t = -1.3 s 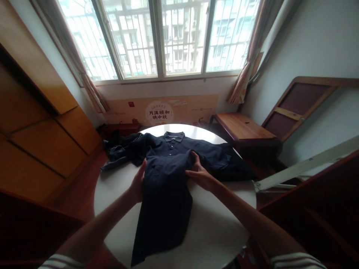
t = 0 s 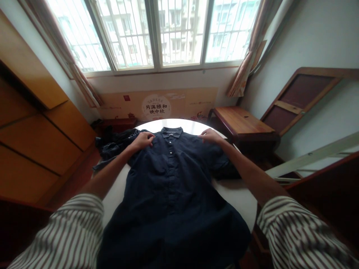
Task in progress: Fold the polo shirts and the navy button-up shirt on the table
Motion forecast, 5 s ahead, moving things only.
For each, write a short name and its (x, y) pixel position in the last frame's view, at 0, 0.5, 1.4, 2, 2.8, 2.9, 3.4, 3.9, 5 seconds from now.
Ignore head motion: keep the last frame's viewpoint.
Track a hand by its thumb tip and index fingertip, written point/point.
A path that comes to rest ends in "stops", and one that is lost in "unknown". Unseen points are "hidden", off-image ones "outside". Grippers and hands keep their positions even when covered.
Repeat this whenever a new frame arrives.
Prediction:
navy button-up shirt: (172, 182) (172, 174) (170, 171) (170, 173) (173, 177) (173, 178) (173, 176) (171, 176) (172, 179)
left hand: (154, 140)/(155, 140) (160, 129)/(160, 126) (124, 225)/(132, 210) (123, 213)/(125, 215) (123, 231)/(130, 222) (126, 201)/(128, 198) (132, 137)/(130, 135) (121, 123)/(118, 121) (158, 253)/(157, 252)
right hand: (196, 138)/(199, 137) (193, 128)/(196, 125) (232, 236)/(217, 223) (235, 225)/(224, 212) (243, 233)/(220, 221) (220, 229)/(203, 220) (153, 251)/(151, 229) (157, 259)/(155, 248) (209, 241)/(203, 244)

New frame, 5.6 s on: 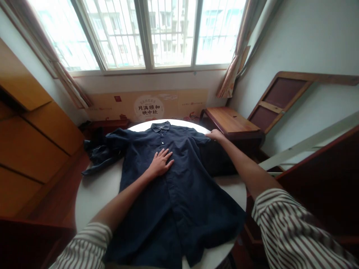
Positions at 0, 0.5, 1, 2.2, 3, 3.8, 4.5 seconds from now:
right hand: (203, 136)/(208, 135) (200, 132)/(203, 131) (182, 128)/(183, 124) (202, 157)/(206, 163) (199, 183)/(205, 183) (204, 163)/(205, 165) (202, 156)/(207, 158)

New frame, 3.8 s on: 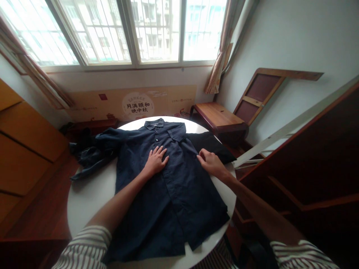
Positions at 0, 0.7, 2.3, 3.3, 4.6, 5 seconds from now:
right hand: (198, 156)/(199, 158) (196, 150)/(200, 151) (186, 136)/(179, 130) (192, 117)/(194, 117) (183, 122)/(187, 123) (188, 137)/(187, 128)

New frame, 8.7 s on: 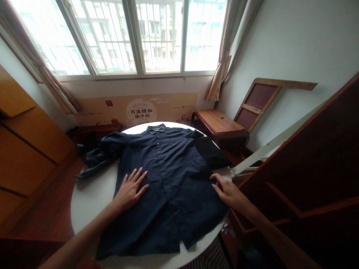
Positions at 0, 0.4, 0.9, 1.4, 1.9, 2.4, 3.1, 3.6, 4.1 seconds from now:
navy button-up shirt: (163, 180) (163, 180) (162, 180) (161, 178) (161, 177) (160, 168) stops
left hand: (146, 185)/(147, 172) (140, 180)/(138, 169) (121, 191)/(117, 182) (142, 143)/(142, 143) (149, 136)/(145, 132) (153, 132)/(152, 127) (177, 176)/(180, 163) stops
right hand: (212, 183)/(209, 177) (213, 179)/(216, 184) (215, 186)/(219, 193) (182, 140)/(187, 144) (173, 133)/(175, 132) (175, 130)/(175, 126) (191, 127)/(193, 126) (179, 129)/(181, 130) (184, 138)/(182, 132)

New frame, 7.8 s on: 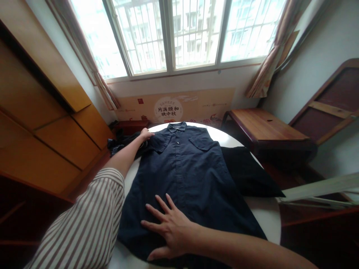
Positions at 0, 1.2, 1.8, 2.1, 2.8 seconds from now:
navy button-up shirt: hidden (177, 182) (175, 189) (178, 183) (177, 179)

